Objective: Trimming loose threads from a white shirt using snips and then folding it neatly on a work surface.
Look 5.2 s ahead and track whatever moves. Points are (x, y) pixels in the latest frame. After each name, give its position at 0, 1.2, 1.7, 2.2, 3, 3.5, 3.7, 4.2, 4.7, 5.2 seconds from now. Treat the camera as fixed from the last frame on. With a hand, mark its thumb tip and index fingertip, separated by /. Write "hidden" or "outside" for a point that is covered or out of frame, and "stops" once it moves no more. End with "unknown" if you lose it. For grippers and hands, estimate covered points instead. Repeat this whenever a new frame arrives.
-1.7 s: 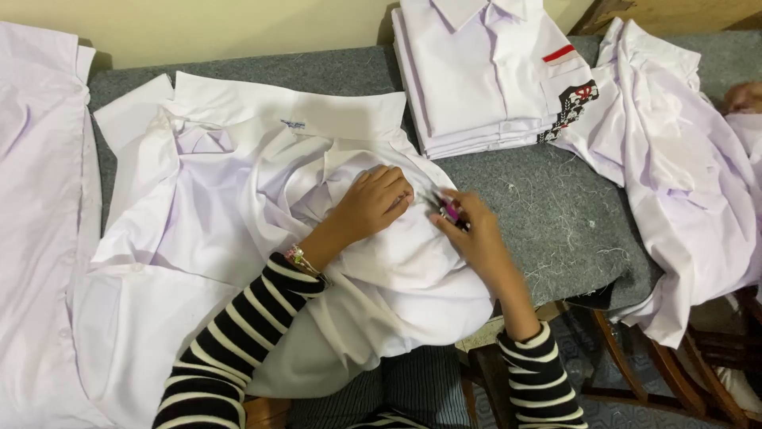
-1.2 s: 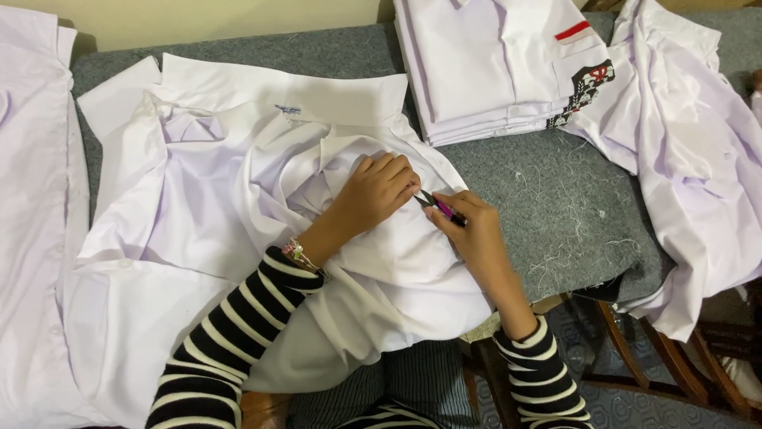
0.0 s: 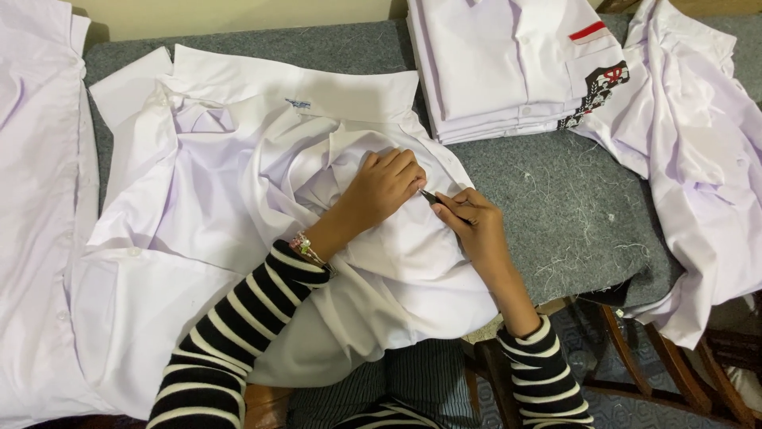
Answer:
pink and black thread snips: (443, 206) (461, 181) (441, 168) (439, 175) (438, 176) (445, 173) (429, 167) (417, 171) (432, 164) (439, 161)
left hand: (424, 181)/(414, 181) (410, 154)/(410, 156) (414, 158)/(417, 156) (412, 170)/(416, 164) (410, 155)/(405, 153) (409, 160)/(405, 158) (408, 158)/(403, 156) (397, 157)/(398, 158) (408, 167)/(407, 159) (409, 160)/(409, 157)
right hand: (433, 207)/(435, 195) (423, 205)/(450, 197) (414, 166)/(427, 179) (411, 174)/(428, 183) (421, 181)/(436, 170) (419, 179)/(433, 162) (409, 178)/(416, 156) (412, 174)/(412, 167) (415, 165)/(422, 158) (414, 165)/(426, 147)

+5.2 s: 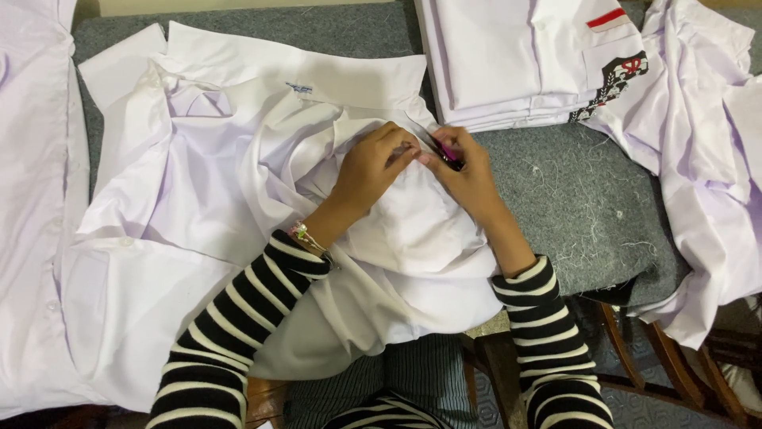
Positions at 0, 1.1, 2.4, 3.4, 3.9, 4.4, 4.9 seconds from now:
pink and black thread snips: (446, 153) (444, 162) (463, 151) (455, 155) (464, 150) (530, 136) (555, 135)
left hand: (416, 151)/(415, 148) (412, 146)/(411, 144) (421, 150)/(422, 150) (422, 153)/(421, 151) (418, 147)/(419, 141) (387, 140)/(389, 139) (395, 170)/(410, 158)
right hand: (421, 156)/(434, 137) (427, 165)/(438, 154) (427, 157)/(438, 158) (428, 164)/(433, 166) (432, 161)/(441, 165) (517, 142)/(524, 150) (540, 142)/(546, 145)

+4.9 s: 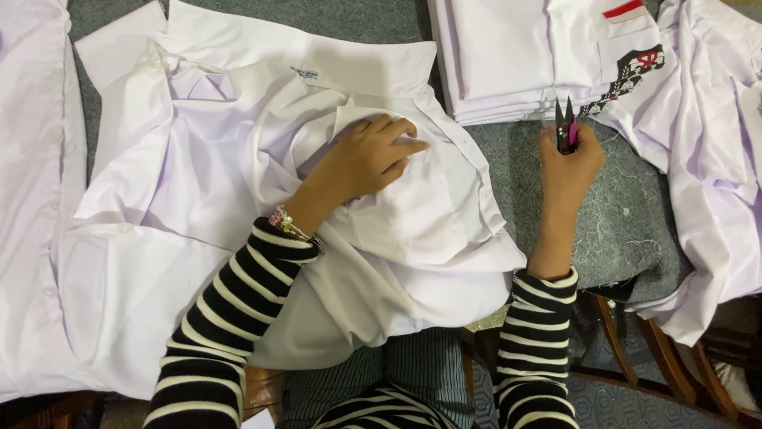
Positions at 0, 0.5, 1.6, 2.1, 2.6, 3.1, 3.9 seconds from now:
pink and black thread snips: (566, 129) (571, 124) (474, 164) (421, 188) (418, 190) (418, 192) (427, 180)
left hand: (403, 160)/(417, 149) (370, 144)/(401, 153) (378, 189)/(378, 184) (378, 181)/(380, 186) (387, 165)/(401, 145) (387, 166)/(406, 143) (387, 156)/(392, 145)
right hand: (549, 136)/(555, 139) (553, 134)/(556, 127) (455, 175)/(463, 153) (402, 197)/(417, 180) (402, 200)/(409, 181) (403, 200)/(408, 184) (419, 191)/(421, 171)

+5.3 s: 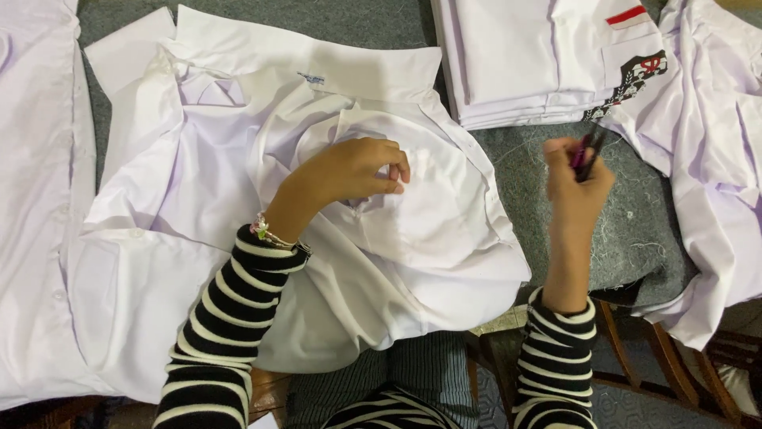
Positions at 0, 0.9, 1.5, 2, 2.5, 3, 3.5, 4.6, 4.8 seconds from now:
pink and black thread snips: (587, 153) (581, 152) (422, 217) (431, 213) (425, 208) stops
left hand: (398, 190)/(400, 182) (400, 199)/(390, 178) (391, 178)/(391, 169) (388, 180)/(391, 174) (384, 193)/(386, 203) (380, 187)/(385, 197) (378, 189)/(385, 196) (385, 195)/(388, 199) (387, 194)/(389, 199)
right hand: (546, 145)/(546, 151) (551, 148)/(550, 150) (420, 221)/(404, 194) (409, 233)/(407, 201) (416, 220)/(428, 203) (410, 221)/(428, 210) (408, 220)/(427, 211) (414, 218)/(417, 201) (409, 217)/(413, 199)

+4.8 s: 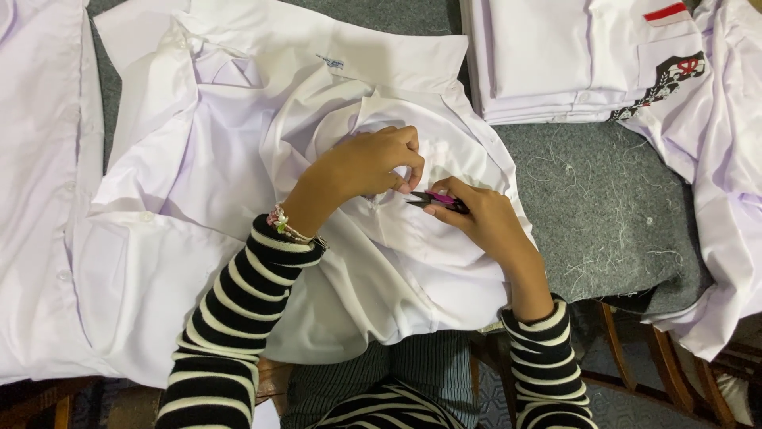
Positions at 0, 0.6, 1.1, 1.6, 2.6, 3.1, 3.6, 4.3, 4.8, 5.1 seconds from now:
right hand: (425, 211)/(429, 193) (429, 211)/(430, 190) (431, 209)/(431, 185) (430, 207)/(429, 184) (432, 206)/(432, 182) (434, 209)/(433, 182) (432, 207)/(433, 189) (434, 205)/(433, 194) stops

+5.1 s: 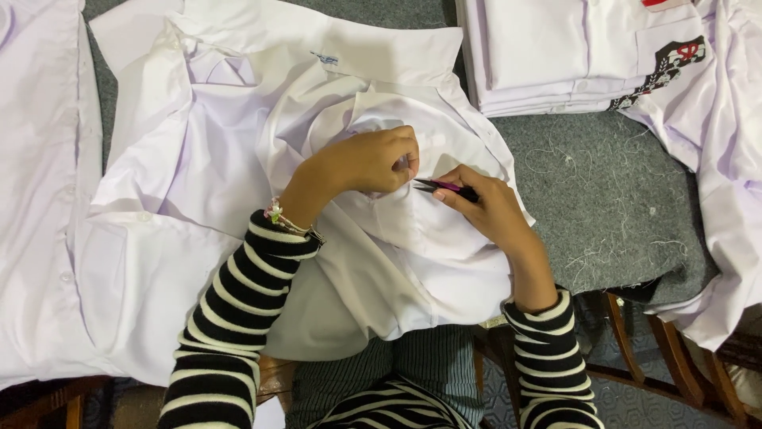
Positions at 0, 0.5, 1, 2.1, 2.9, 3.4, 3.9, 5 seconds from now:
pink and black thread snips: (445, 188) (438, 187) (439, 187) (483, 177) (585, 151) (532, 175) (587, 150) (476, 175)
white collared shirt with blue neck label: (352, 186) (354, 186) (352, 186) (355, 187) (355, 187) (355, 189) (364, 180) (351, 166)
left hand: (402, 175)/(403, 179) (404, 175)/(402, 176) (403, 175)/(402, 177) (456, 177)/(456, 171) (411, 144)/(413, 134) (390, 154)/(367, 164) (383, 80)/(356, 98) (352, 99)/(301, 107)
right hand: (434, 193)/(437, 184) (427, 191)/(435, 184) (426, 190)/(435, 187) (445, 181)/(449, 174) (558, 154)/(563, 151) (506, 183)/(530, 197) (545, 155)/(561, 156) (441, 206)/(475, 191)

